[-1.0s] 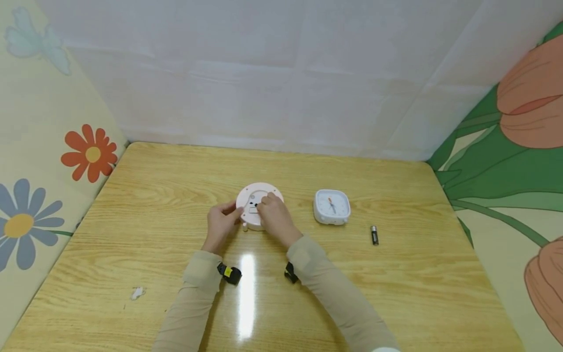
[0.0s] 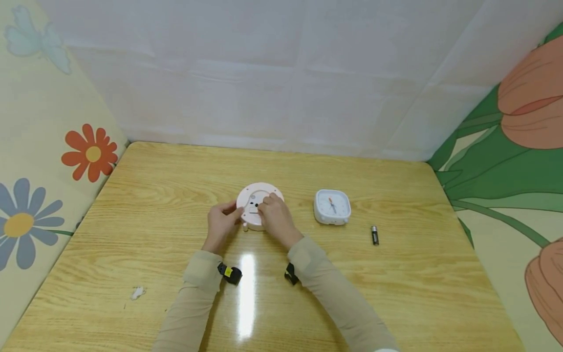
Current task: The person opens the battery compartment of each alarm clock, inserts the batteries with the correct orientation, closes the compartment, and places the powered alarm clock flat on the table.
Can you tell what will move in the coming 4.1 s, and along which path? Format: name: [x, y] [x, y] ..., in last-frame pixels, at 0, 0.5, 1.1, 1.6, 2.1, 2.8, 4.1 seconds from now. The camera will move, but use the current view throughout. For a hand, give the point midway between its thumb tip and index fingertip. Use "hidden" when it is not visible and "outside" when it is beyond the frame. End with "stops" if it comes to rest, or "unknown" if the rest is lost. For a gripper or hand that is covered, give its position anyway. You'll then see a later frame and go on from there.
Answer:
right hand: [260, 212] [260, 212] [260, 213] [260, 214] [260, 213] [265, 208] [280, 203]

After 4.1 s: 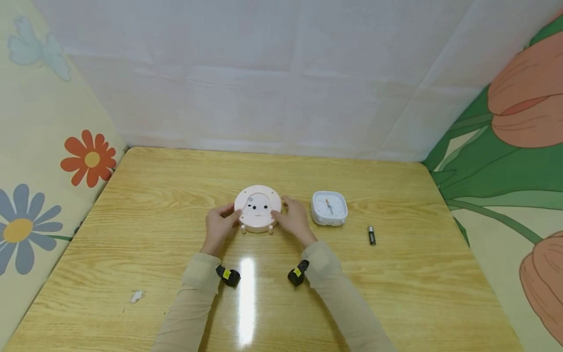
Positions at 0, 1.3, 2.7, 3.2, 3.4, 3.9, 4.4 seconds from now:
left hand: [239, 208] [240, 208] [236, 201] [239, 198] [240, 196] [245, 193] [249, 193]

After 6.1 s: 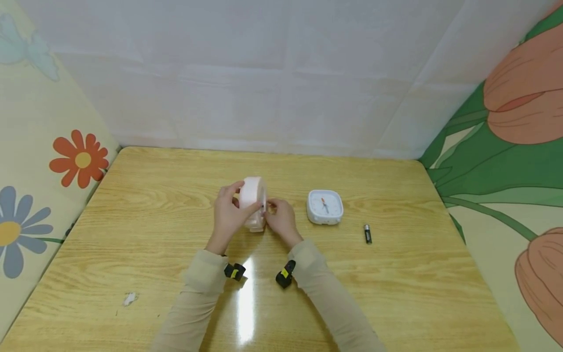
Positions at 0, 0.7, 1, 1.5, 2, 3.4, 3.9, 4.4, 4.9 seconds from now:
left hand: [253, 193] [257, 191] [257, 191] [244, 187] [247, 195] [251, 204] stops
right hand: [267, 208] [264, 205] [265, 204] [266, 204] [266, 204] [270, 195] [266, 196] [268, 196] [270, 197]

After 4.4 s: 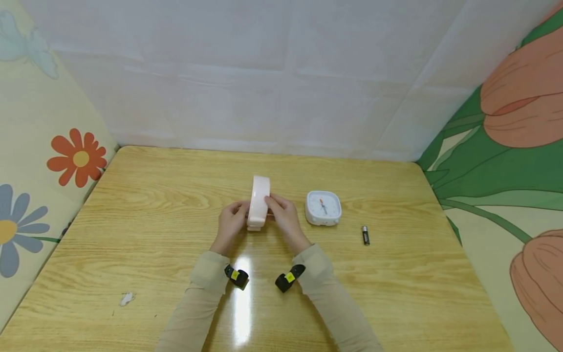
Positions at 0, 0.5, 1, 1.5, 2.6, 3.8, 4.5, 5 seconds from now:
left hand: [250, 204] [248, 203] [244, 203] [243, 206] [242, 206] stops

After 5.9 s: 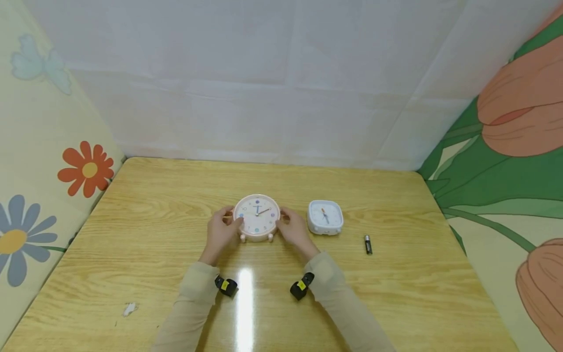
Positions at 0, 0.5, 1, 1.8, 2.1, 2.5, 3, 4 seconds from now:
left hand: [238, 214] [240, 223] [244, 233] [265, 230] [276, 226] [287, 220] [299, 216] [310, 211]
right hand: [279, 215] [283, 221] [294, 228] [316, 230] [323, 230] [335, 228] [346, 222] [345, 215]

